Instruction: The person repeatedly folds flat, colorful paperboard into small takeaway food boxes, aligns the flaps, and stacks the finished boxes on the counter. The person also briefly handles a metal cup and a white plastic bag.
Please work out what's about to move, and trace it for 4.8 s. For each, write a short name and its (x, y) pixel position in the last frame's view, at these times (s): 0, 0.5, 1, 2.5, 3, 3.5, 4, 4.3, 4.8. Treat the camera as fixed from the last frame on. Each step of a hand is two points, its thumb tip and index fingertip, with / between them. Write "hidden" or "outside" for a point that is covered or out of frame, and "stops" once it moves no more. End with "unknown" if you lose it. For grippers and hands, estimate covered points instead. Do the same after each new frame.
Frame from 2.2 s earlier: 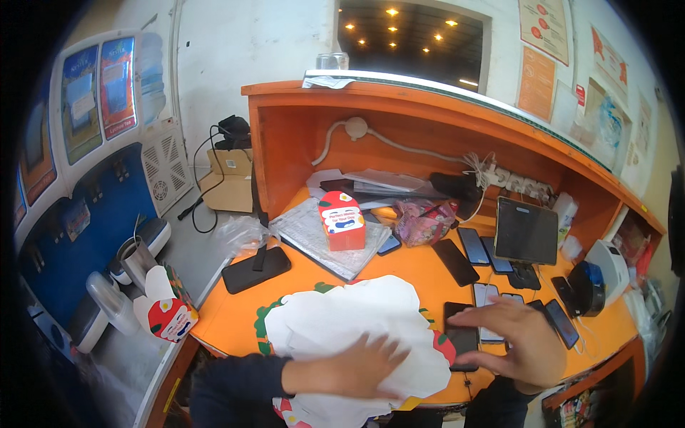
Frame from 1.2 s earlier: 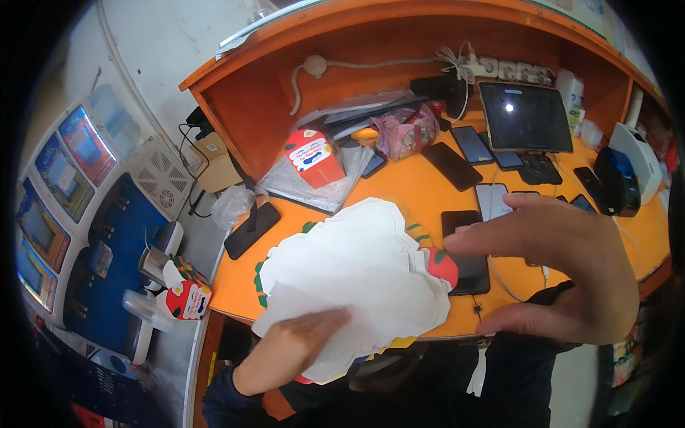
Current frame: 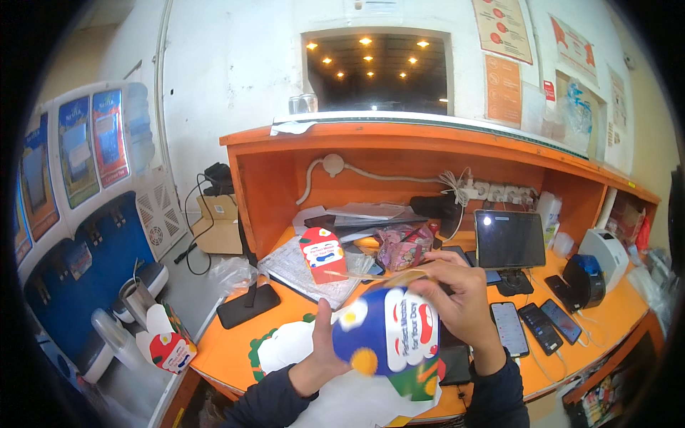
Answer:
colorful paperboard takeaway box: (387, 332) (355, 261) (350, 265) (341, 294) (347, 299) (363, 283) (368, 303) (359, 308) (359, 309)
left hand: (321, 292)/(384, 288) (356, 296)/(352, 270) (361, 296)/(352, 279) (332, 293)/(357, 286) (341, 298)/(341, 282) (353, 320)/(372, 307) (368, 327)/(370, 305) (358, 310)/(363, 299) (362, 311)/(365, 303)
right hand: (410, 288)/(404, 278) (390, 315)/(387, 308) (378, 305)/(386, 300) (377, 310)/(380, 290) (371, 301)/(372, 269) (365, 319)/(351, 283) (380, 302)/(371, 292) (376, 312)/(365, 300) (367, 311)/(365, 294)

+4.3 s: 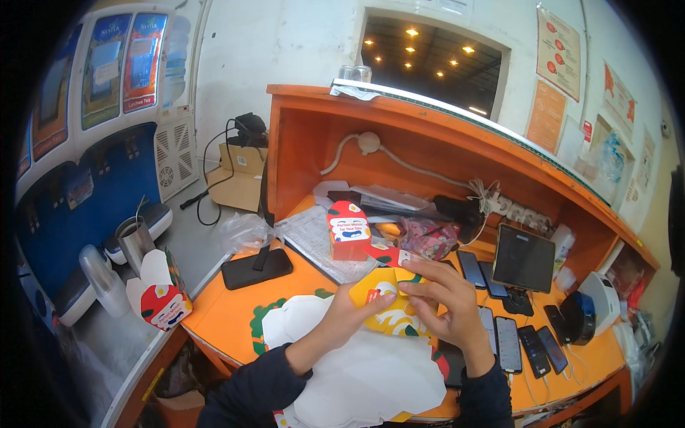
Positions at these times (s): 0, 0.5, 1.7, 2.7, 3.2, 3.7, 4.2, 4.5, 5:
colorful paperboard takeaway box: (391, 294) (390, 296) (400, 294) (398, 301) (378, 274) (379, 273) (381, 269) (377, 302) (383, 301)
left hand: (390, 296)/(392, 286) (393, 298)/(394, 290) (393, 308)/(388, 296) (391, 322)/(397, 307) (375, 283)/(378, 273) (376, 290)/(377, 294) (375, 291)/(379, 283) (356, 280)/(380, 277) (370, 292)/(381, 283)
right hand: (410, 302)/(405, 287) (401, 299)/(404, 281) (414, 293)/(409, 282) (405, 301)/(408, 274) (407, 306)/(417, 299) (400, 300)/(412, 296) (402, 288)/(418, 283) (404, 315)/(413, 297) (400, 304)/(403, 271)

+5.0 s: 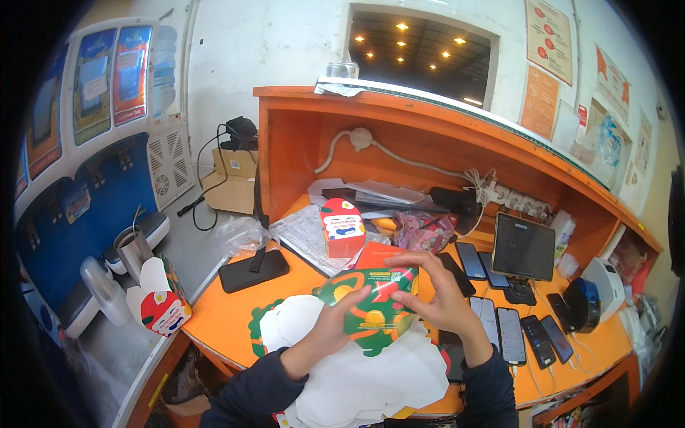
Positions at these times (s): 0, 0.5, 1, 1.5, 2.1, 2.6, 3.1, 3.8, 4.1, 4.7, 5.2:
colorful paperboard takeaway box: (377, 297) (395, 280) (394, 305) (398, 315) (380, 301) (377, 298) (377, 297) (318, 256) (302, 252) (304, 258) (307, 261)
left hand: (364, 289)/(375, 279) (395, 328)/(396, 305) (398, 329)/(397, 312) (378, 343)/(403, 311) (384, 308)/(385, 286) (381, 300)/(383, 285) (382, 304)/(383, 287) (360, 279)/(328, 237) (342, 266)/(299, 232) (345, 271)/(315, 229) (366, 400)/(364, 361)
right hand: (393, 299)/(395, 266) (381, 321)/(375, 288) (387, 310)/(391, 295) (404, 312)/(404, 301) (408, 288)/(400, 280) (404, 290)/(401, 282) (403, 285)/(400, 253) (396, 342)/(387, 311) (374, 414)/(347, 385) (371, 379)/(355, 360) (422, 332)/(419, 302)

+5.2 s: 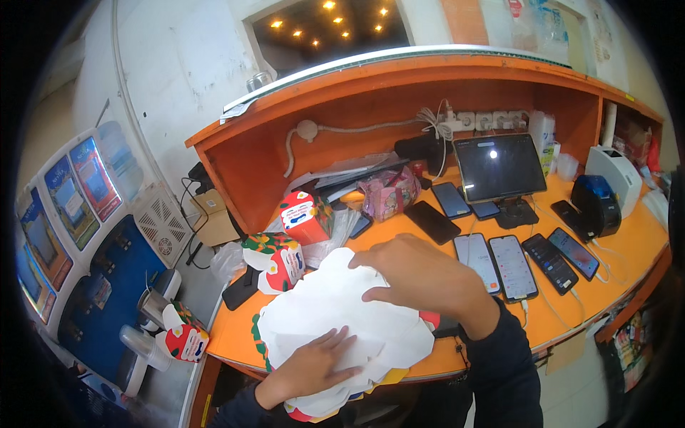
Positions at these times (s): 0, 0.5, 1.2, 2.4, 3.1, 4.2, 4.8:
colorful paperboard box blank: (342, 321) (343, 327) (347, 326) (321, 243) (316, 221) (291, 328) (277, 343)
left hand: (359, 373)/(351, 336) (347, 378)/(347, 346) (333, 373)/(344, 348) (277, 300)/(273, 296) (287, 303)/(277, 299) (249, 342)/(254, 307) (268, 390)/(244, 319)
right hand: (369, 296)/(359, 267) (369, 305)/(357, 269) (370, 307)/(355, 270) (319, 262)/(289, 237) (310, 283)/(285, 279) (281, 356)/(266, 310) (279, 396)/(272, 351)

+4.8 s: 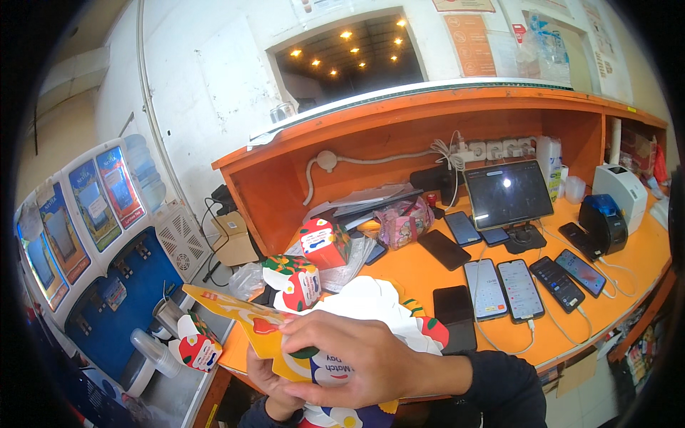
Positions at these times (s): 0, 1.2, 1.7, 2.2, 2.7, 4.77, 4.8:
colorful paperboard box blank: (294, 348) (266, 326) (254, 315) (294, 283) (337, 301) (379, 178) (379, 178)
left hand: (283, 389)/(265, 326) (283, 362)/(266, 328) (292, 339)/(270, 321) (295, 356)/(283, 308) (285, 357)/(304, 322) (357, 191)/(350, 163) (355, 190)/(349, 164)
right hand: (293, 393)/(291, 350) (296, 363)/(265, 328) (307, 349)/(276, 314) (310, 352)/(280, 325) (299, 348)/(279, 294) (406, 210)/(420, 213) (406, 208)/(420, 211)

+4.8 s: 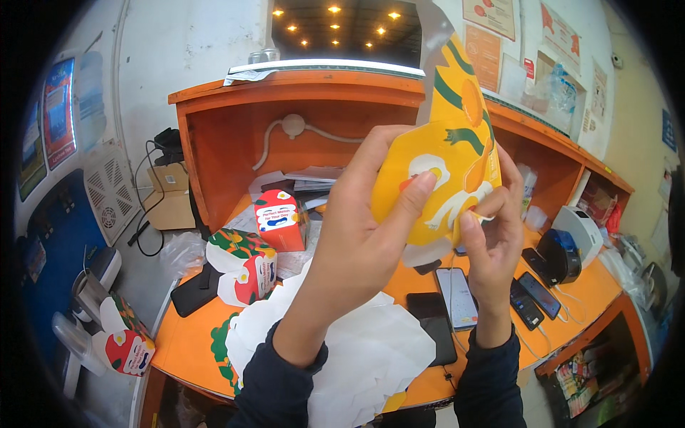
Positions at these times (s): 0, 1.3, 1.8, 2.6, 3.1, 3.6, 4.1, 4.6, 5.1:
colorful paperboard box blank: (449, 171) (409, 173) (413, 181) (444, 245) (436, 235) (424, 233) (413, 239) (404, 234) (400, 232)
left hand: (437, 180)/(423, 140) (406, 161)/(404, 149) (406, 174)/(418, 154) (438, 267)/(456, 251) (439, 276)/(453, 242) (442, 215)/(431, 205) (438, 215)/(428, 208) (436, 210)/(425, 199) (431, 202)/(422, 196)
right hand: (461, 213)/(472, 220) (494, 199)/(467, 156) (494, 198)/(470, 161) (446, 247)/(468, 168) (459, 238)/(453, 213) (471, 209)/(469, 191) (455, 223)/(445, 219) (444, 218)/(451, 196) (443, 218)/(439, 188)

